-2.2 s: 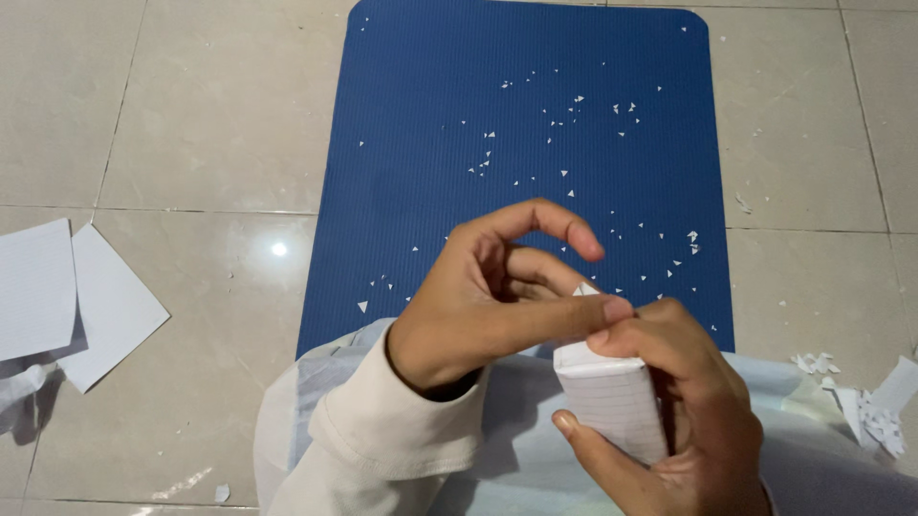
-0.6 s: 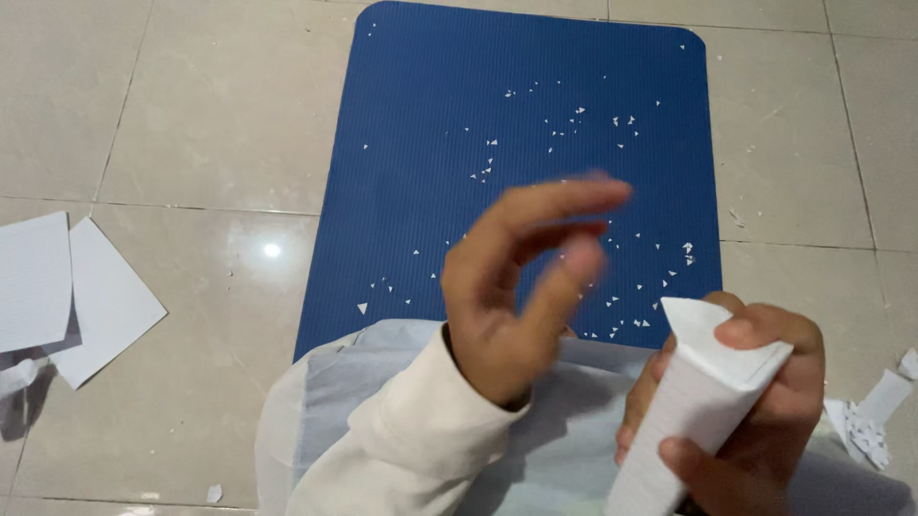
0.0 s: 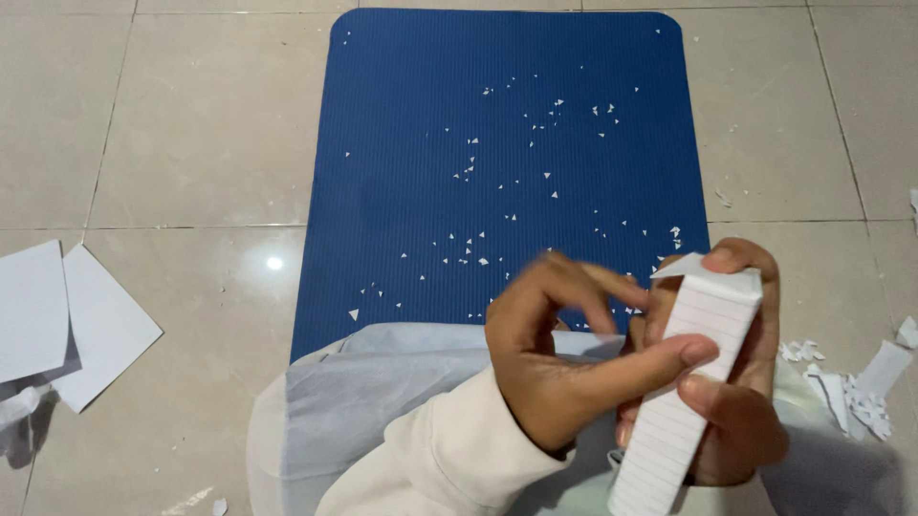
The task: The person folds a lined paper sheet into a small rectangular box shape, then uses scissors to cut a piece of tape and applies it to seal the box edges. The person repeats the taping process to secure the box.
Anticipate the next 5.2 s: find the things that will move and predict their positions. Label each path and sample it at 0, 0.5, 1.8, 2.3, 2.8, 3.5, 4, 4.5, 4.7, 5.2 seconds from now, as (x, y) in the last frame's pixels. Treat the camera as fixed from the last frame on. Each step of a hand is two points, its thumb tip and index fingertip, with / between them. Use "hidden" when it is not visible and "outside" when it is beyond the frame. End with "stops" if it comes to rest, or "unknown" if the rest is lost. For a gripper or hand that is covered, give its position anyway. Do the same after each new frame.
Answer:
box wrapped in lined paper: (684, 387) (668, 369) (713, 323) (665, 377) (657, 367) (598, 367) (595, 355) (602, 362) (605, 383) (590, 394)
left hand: (698, 365)/(651, 275) (655, 309)/(649, 281) (633, 309)/(642, 259) (662, 430)/(633, 338) (646, 401)/(621, 346) (641, 337)/(627, 325) (657, 352)/(584, 296) (687, 400)/(620, 293) (660, 397)/(609, 297) (584, 319)/(584, 208)
right hand: (686, 373)/(720, 253) (656, 359)/(720, 259) (786, 264)/(782, 220) (701, 379)/(762, 332) (695, 391)/(722, 336) (619, 352)/(657, 308) (621, 348)/(639, 297) (641, 371)/(634, 317) (633, 364)/(615, 316) (607, 384)/(582, 338)

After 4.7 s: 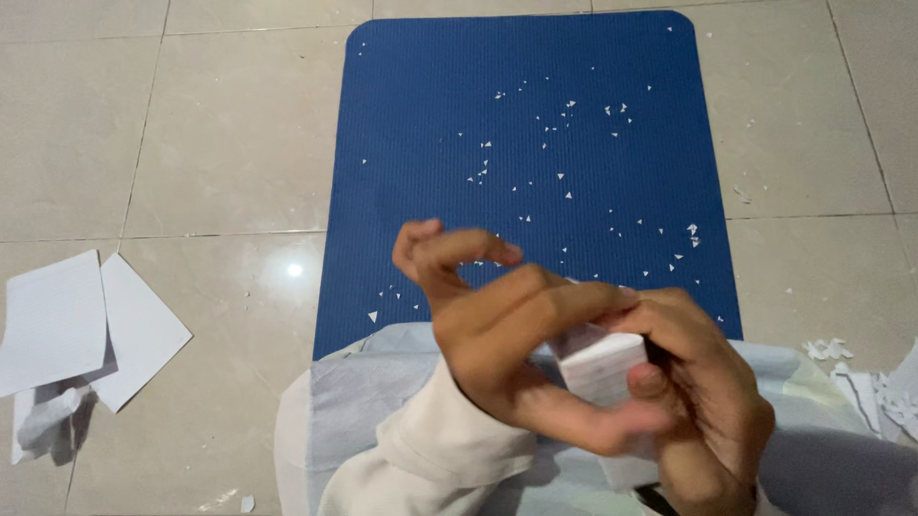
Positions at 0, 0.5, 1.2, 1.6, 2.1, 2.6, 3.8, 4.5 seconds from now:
box wrapped in lined paper: (610, 384) (596, 396) (641, 378) (662, 365) (639, 373) (638, 382) (641, 369) (674, 364)
left hand: (663, 398)/(609, 299) (587, 321)/(585, 210) (551, 241)/(539, 225) (656, 349)/(638, 312) (619, 332)/(559, 279) (604, 310)/(529, 153) (623, 288)/(623, 257) (698, 316)/(677, 268)
right hand: (638, 365)/(619, 317) (613, 385)/(588, 340) (676, 344)/(668, 292) (706, 349)/(704, 299) (666, 351)/(664, 302) (678, 371)/(648, 336) (685, 296)/(654, 259) (712, 302)/(706, 254)

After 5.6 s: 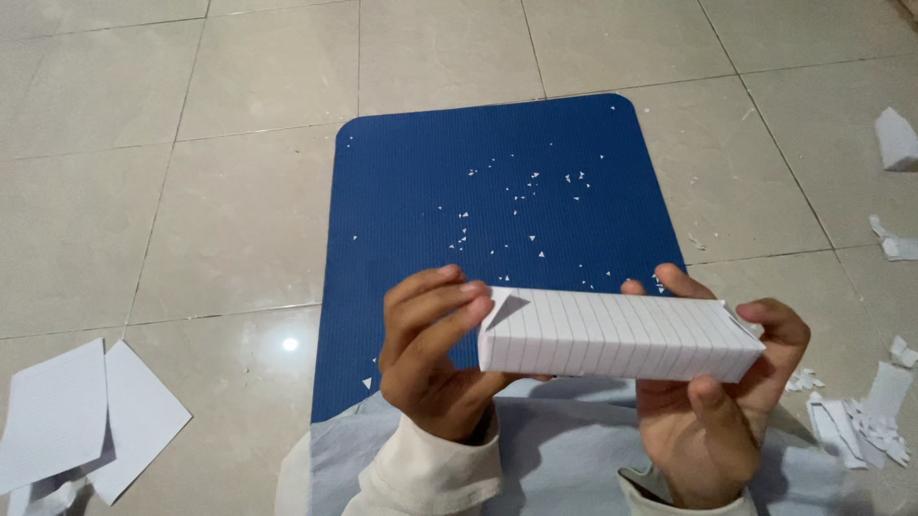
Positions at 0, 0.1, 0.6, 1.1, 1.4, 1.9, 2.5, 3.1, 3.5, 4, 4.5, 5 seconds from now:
box wrapped in lined paper: (617, 335) (618, 341) (607, 342) (555, 314) (547, 310) (595, 306) (579, 292) (579, 284) (585, 288) (571, 289) stops
left hand: (545, 367)/(483, 308) (549, 377)/(486, 313) (546, 359)/(495, 299) (533, 321)/(487, 268) (516, 310)/(467, 250) (545, 332)/(501, 249) (492, 284)/(474, 278) (485, 286)/(453, 266) (495, 284)/(478, 267) (465, 267)/(460, 262) (465, 264)/(455, 254) (480, 272)/(458, 250)
right hand: (699, 365)/(753, 307) (705, 376)/(739, 311) (687, 372)/(699, 334) (646, 303)/(607, 286) (611, 350)/(624, 279) (676, 309)/(665, 275) (637, 310)/(670, 267) (631, 318)/(678, 282) (642, 317)/(693, 281) (672, 346)/(669, 269) (631, 325)/(641, 288) (637, 319)/(650, 294)

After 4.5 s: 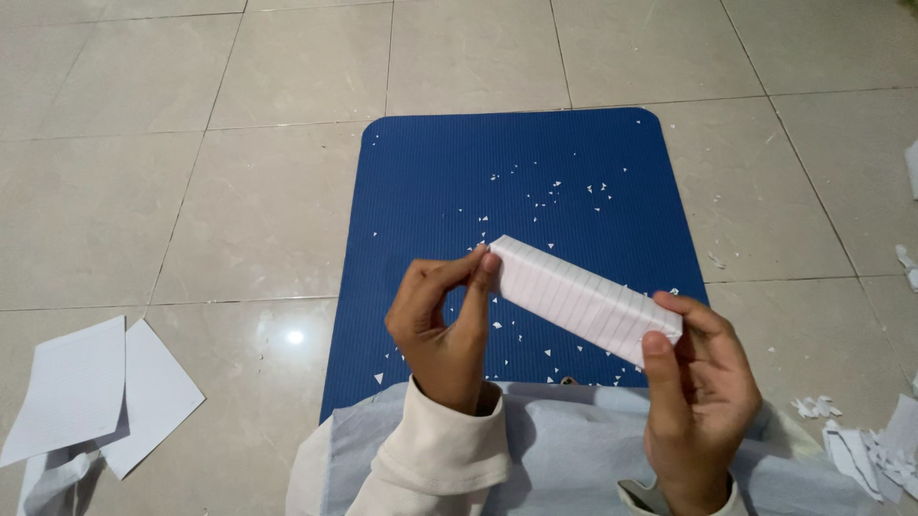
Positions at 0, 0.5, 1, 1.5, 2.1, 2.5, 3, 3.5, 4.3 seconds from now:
box wrapped in lined paper: (584, 300) (590, 296) (591, 302) (594, 301) (535, 307) (539, 312) (540, 316) (558, 309) (597, 340)
left hand: (491, 261)/(482, 251) (507, 269)/(488, 246) (489, 258)/(496, 240) (545, 292)/(515, 241) (503, 265)/(500, 239) (531, 294)/(510, 287) (541, 299)/(532, 280) (554, 304)/(547, 291) (521, 287)/(503, 257)
right hand: (653, 333)/(664, 297) (660, 327)/(674, 303) (669, 335)/(688, 308) (669, 318)/(689, 296) (557, 347)/(575, 300) (562, 355)/(570, 305) (560, 354)/(568, 308) (576, 353)/(584, 302) (616, 360)/(644, 296)

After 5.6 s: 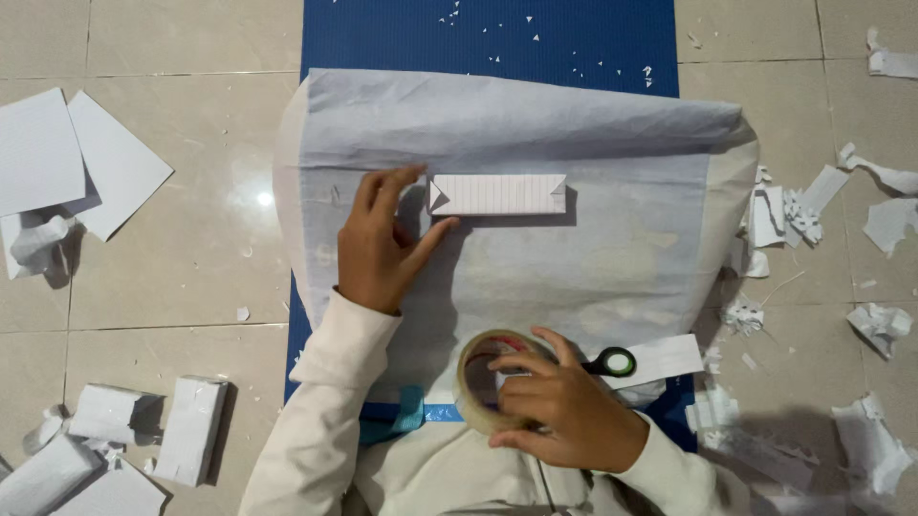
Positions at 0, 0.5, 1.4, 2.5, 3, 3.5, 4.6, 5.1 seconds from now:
roll of clear packing tape: (503, 381) (524, 347) (551, 328) (522, 307) (501, 294) (512, 281) (507, 266) (511, 259)
left hand: (456, 225)/(418, 167) (520, 357)/(572, 283) (535, 279)/(555, 254) (415, 198)/(539, 242) (416, 179)/(500, 209) (419, 173)/(512, 221) (424, 181)/(489, 199) (425, 176)/(495, 196)
right hand: (487, 449)/(515, 422) (534, 340)/(516, 333) (572, 302)/(541, 293) (557, 297)/(530, 301) (555, 325)/(551, 325) (551, 290)/(534, 299) (527, 323)/(521, 288) (532, 276)/(505, 255)

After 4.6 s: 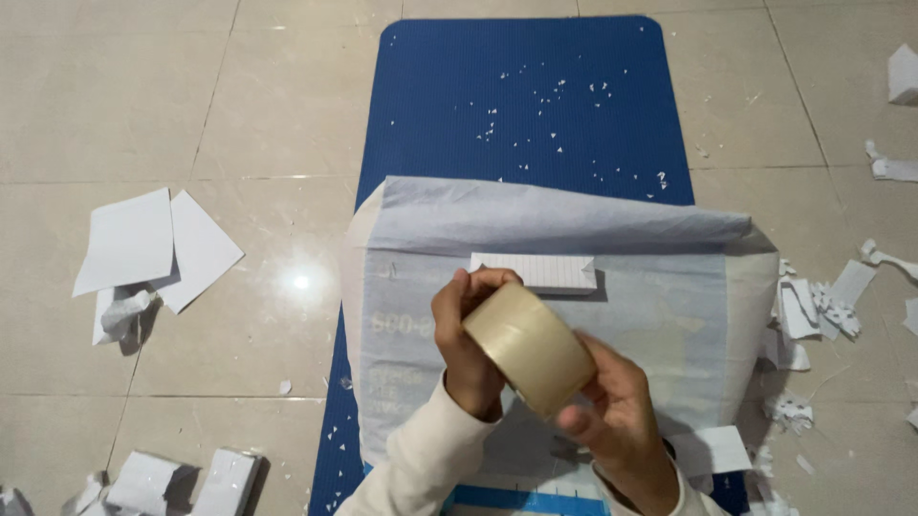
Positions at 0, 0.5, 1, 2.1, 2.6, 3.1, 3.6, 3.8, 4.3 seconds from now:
roll of clear packing tape: (528, 348) (532, 342) (509, 339) (520, 338) (522, 335) (519, 292) (526, 333) (521, 323) (523, 319)
left hand: (455, 272)/(511, 288) (457, 269)/(516, 286) (460, 270)/(504, 285) (465, 289)/(510, 289) (467, 283)/(508, 279) (569, 345)/(525, 341) (456, 268)/(529, 268) (449, 251)/(527, 260) (462, 256)/(521, 251)
right hand: (548, 402)/(542, 369) (551, 358)/(526, 338) (550, 352)/(522, 365) (559, 364)/(528, 368) (567, 364)/(539, 371) (580, 283)/(586, 241) (544, 340)/(519, 312) (537, 334)/(510, 306) (558, 324)/(513, 297)

